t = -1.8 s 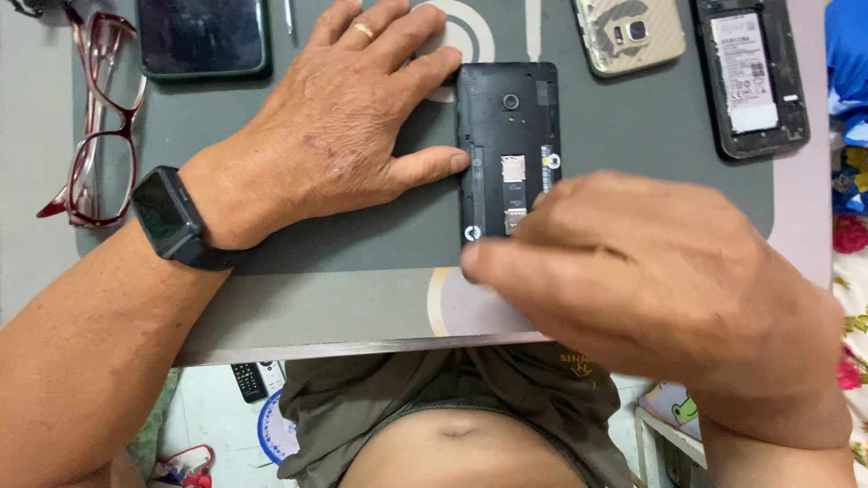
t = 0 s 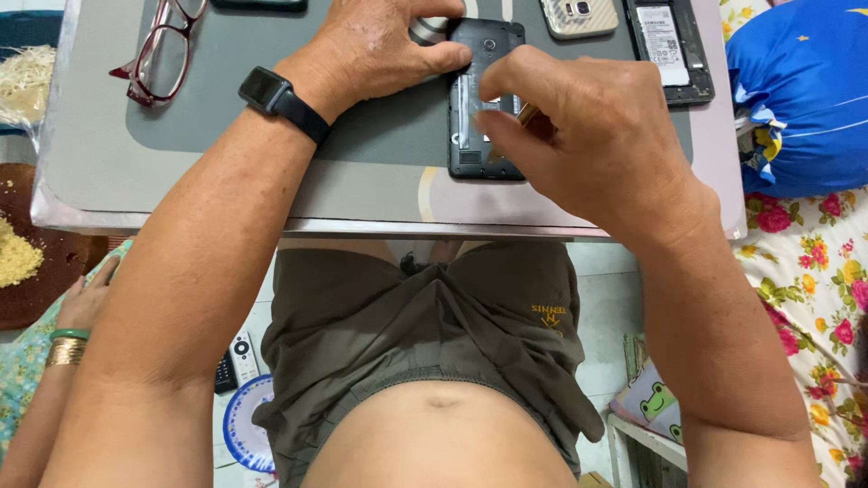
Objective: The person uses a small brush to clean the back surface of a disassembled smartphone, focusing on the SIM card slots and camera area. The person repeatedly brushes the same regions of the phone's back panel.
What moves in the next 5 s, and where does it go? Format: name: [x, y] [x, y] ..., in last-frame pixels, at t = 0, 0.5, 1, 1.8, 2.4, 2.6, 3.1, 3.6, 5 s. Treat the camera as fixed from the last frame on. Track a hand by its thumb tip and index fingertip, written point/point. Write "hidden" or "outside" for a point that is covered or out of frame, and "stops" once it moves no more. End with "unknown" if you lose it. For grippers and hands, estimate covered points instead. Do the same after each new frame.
left hand: [464, 55]/[458, 11] [461, 53]/[454, 25] [457, 61]/[438, 33] [464, 63]/[456, 8] stops
right hand: [494, 111]/[496, 95] [514, 125]/[465, 93] [501, 122]/[471, 82] [506, 121]/[457, 67] [494, 114]/[463, 65] [483, 115]/[474, 74] [493, 114]/[476, 70] [498, 116]/[461, 66] [506, 116]/[472, 80]

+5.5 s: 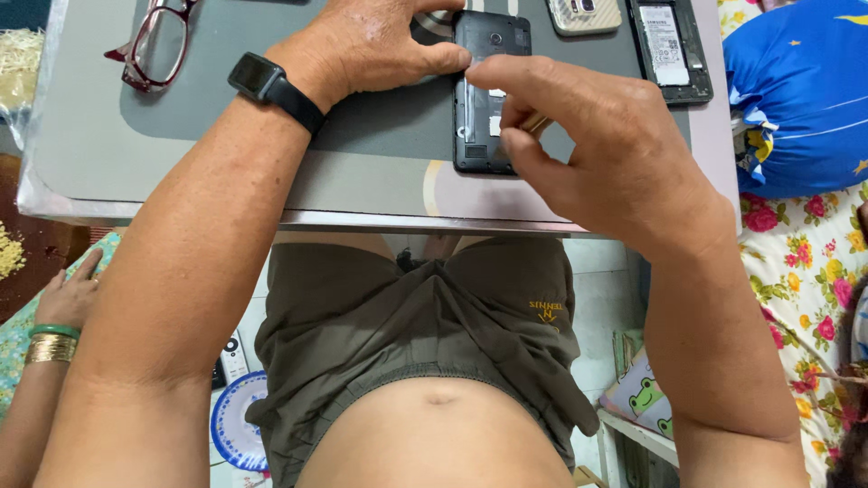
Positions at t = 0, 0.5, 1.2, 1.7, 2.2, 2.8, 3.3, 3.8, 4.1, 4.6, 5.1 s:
small gold-handled tool: [533, 122] [536, 120] [534, 118] [533, 113] [529, 116] [579, 107] [575, 118] [565, 118] [559, 127] [559, 124] [552, 122]
left hand: [461, 60]/[458, 9] [469, 63]/[461, 8] [465, 61]/[460, 9] [464, 62]/[458, 5] [479, 60]/[460, 5] [466, 62]/[459, 3] stops
right hand: [518, 117]/[478, 73] [526, 127]/[481, 66] [523, 125]/[472, 62] [509, 115]/[476, 61] [513, 115]/[454, 60] [539, 104]/[533, 44] [543, 110]/[533, 66] [531, 119]/[525, 54] [558, 134]/[506, 84] [543, 122]/[503, 86] [532, 127]/[504, 64]

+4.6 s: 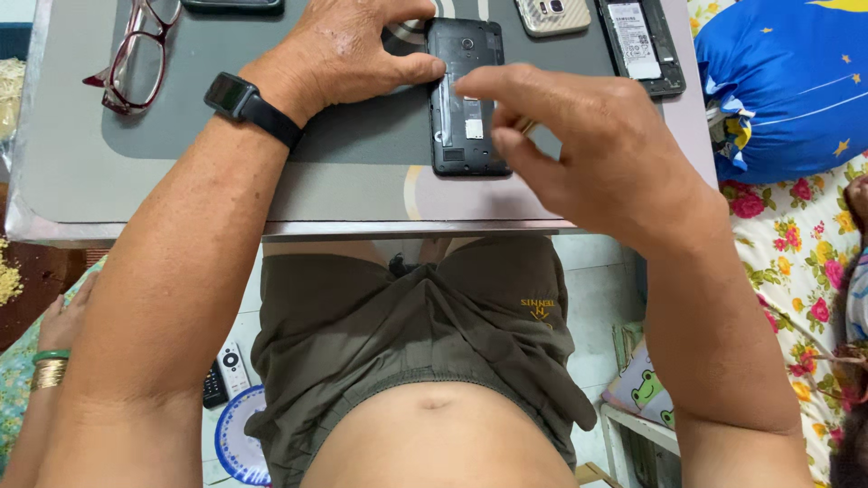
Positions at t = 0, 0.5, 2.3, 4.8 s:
left hand: [439, 68]/[429, 11] [439, 70]/[427, 11] [437, 70]/[426, 13] [450, 99]/[441, 19]
right hand: [509, 123]/[466, 91] [500, 129]/[465, 71] [521, 121]/[478, 77] [504, 123]/[474, 54]

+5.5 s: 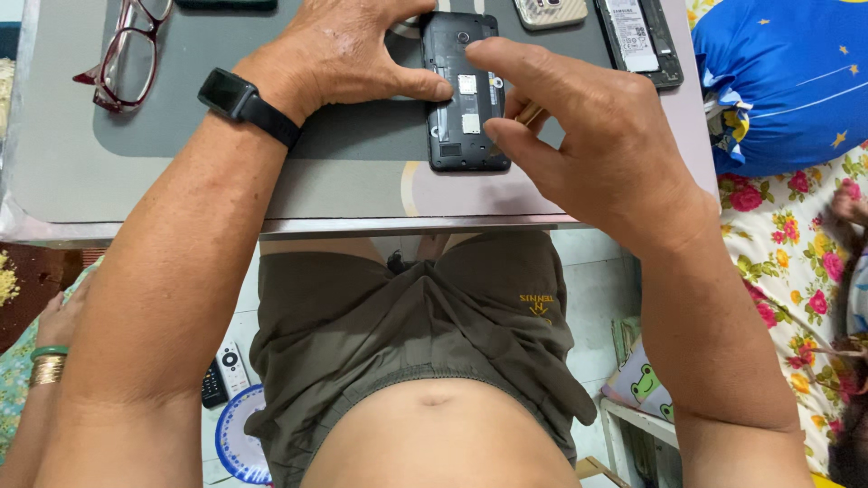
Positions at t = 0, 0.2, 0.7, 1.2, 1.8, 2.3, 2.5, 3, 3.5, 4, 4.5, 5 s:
right hand: [499, 118]/[478, 54] [505, 119]/[473, 57] [496, 109]/[482, 47] [524, 121]/[474, 72] [506, 119]/[477, 68] [512, 123]/[475, 57] [517, 129]/[470, 71] [507, 123]/[502, 78] [525, 122]/[505, 102] [505, 118]/[498, 81] [527, 119]/[486, 62] [505, 112]/[475, 71]

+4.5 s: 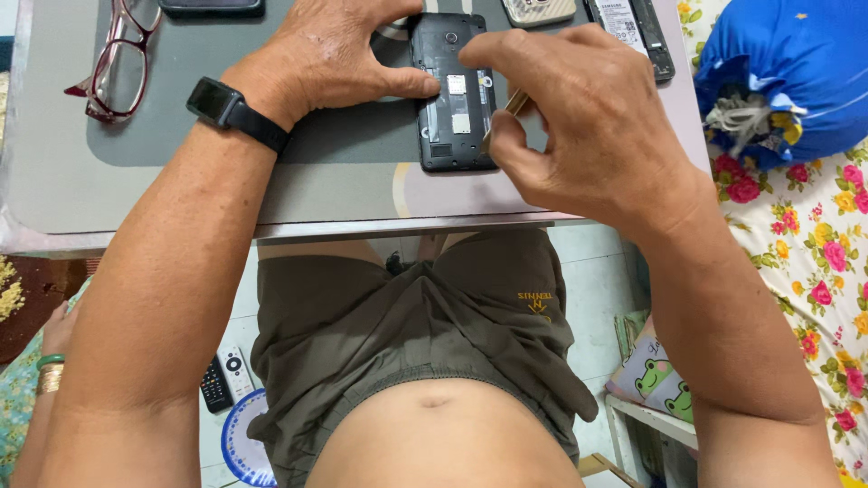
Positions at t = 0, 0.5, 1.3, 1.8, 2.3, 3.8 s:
small gold-handled tool: [515, 103] [512, 107] [511, 111] [504, 117] [505, 110] [511, 112]
right hand: [512, 117]/[468, 61] [490, 110]/[458, 71] [498, 116]/[449, 64] [495, 120]/[443, 78] [495, 114]/[446, 82] [502, 123]/[459, 45]

